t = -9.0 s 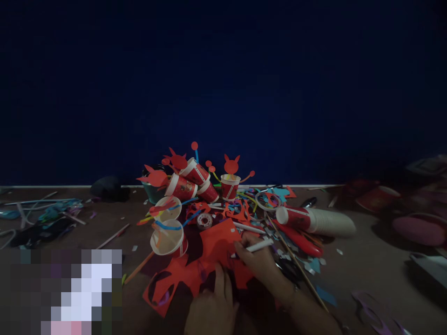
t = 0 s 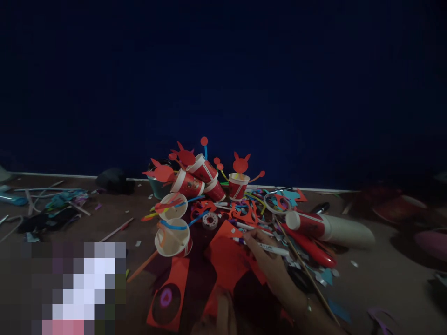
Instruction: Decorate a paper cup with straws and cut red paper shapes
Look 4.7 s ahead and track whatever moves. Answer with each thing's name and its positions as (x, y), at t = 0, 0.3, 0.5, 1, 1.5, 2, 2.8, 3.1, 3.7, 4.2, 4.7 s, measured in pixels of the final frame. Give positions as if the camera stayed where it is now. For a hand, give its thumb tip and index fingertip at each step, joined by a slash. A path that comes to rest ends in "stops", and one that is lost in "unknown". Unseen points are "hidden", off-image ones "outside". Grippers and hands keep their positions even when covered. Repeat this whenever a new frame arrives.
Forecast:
white marker pen: (264, 248) (262, 250) (264, 249) (261, 249) (258, 250) (256, 251) (254, 253) (254, 254) (254, 256) stops
red paper sheet with cutouts: hidden hidden (227, 259) (226, 252) stops
right hand: (243, 234)/(245, 245) (240, 240)/(245, 250) (243, 236)/(247, 247) (240, 240)/(246, 249) (238, 242)/(246, 250) (238, 242)/(244, 251) (235, 245)/(241, 252) (236, 248)/(241, 255) (235, 253)/(241, 257) (237, 256)/(243, 259) (240, 258)/(244, 260)

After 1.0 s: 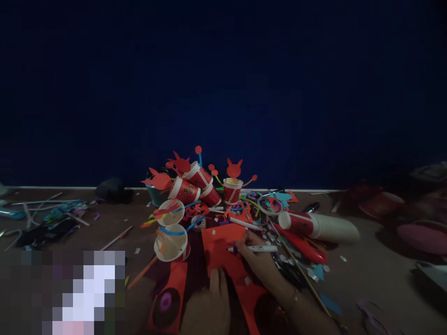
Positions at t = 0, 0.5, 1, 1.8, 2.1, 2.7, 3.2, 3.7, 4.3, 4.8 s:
white marker pen: (255, 248) (252, 250) (251, 251) (249, 253) (249, 254) (249, 256) (251, 257) (252, 256) (254, 255) (256, 254)
left hand: (213, 291)/(219, 272) (204, 270)/(214, 258) (208, 267)/(216, 260) (209, 267)/(216, 261) (209, 267)/(216, 261) (207, 269)/(216, 261) (206, 270)/(216, 259) (207, 269)/(217, 259) (207, 267)/(215, 258) (208, 266)/(215, 259)
right hand: (236, 241)/(242, 249) (234, 243)/(242, 251) (234, 244)/(240, 252) (231, 247)/(237, 253) (232, 250)/(237, 255) (232, 254)/(237, 258) (234, 257)/(239, 260) (236, 259)/(240, 261) (237, 260)/(241, 261) (239, 261)/(245, 261)

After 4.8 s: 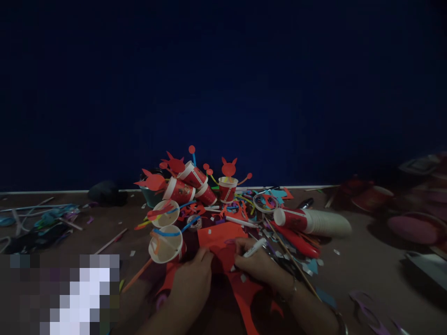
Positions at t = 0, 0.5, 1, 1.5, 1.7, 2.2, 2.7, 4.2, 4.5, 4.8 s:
white marker pen: (251, 251) (253, 250) (260, 238) (258, 245) (258, 246) (259, 247) (260, 248) (260, 251) stops
paper cup with blue and orange straws: (166, 246) (166, 246) (166, 246) (172, 247) (176, 244) (176, 240) stops
right hand: (235, 259)/(240, 259) (239, 258)/(243, 257) (239, 234)/(244, 243) (240, 239)/(246, 247) (240, 240)/(244, 248) (240, 241)/(246, 249) (241, 244)/(246, 250) (243, 252)/(247, 255) (243, 254)/(246, 257) (242, 256)/(245, 258)

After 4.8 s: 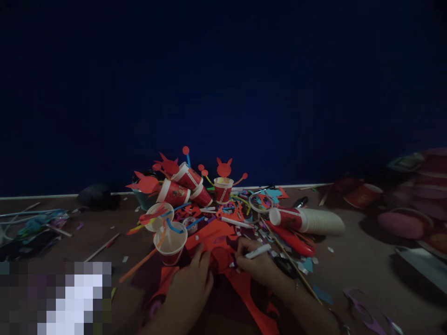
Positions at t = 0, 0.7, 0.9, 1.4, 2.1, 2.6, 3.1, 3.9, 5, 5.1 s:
red paper sheet with cutouts: (217, 246) (207, 245) (202, 248) stops
paper cup with blue and orange straws: (171, 243) (160, 247) (156, 248) stops
left hand: (204, 271)/(209, 253) (195, 268)/(202, 250) (206, 282)/(219, 267) (209, 288)/(219, 278) (204, 284)/(218, 270) stops
right hand: (238, 257)/(241, 260) (238, 241)/(241, 249) (234, 246)/(242, 252) (236, 247)/(235, 248) (233, 251)/(243, 258) (232, 252)/(242, 258) (236, 258)/(244, 261) (240, 260)/(247, 261) (233, 251)/(243, 258) (234, 251)/(243, 258)

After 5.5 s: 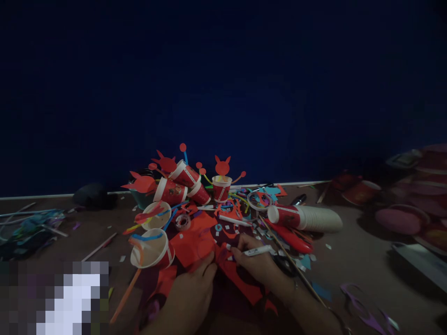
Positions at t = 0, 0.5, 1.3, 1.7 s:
right hand: (232, 247)/(242, 254) (237, 248)/(245, 254) (240, 251)/(247, 255) (242, 254)/(248, 256)

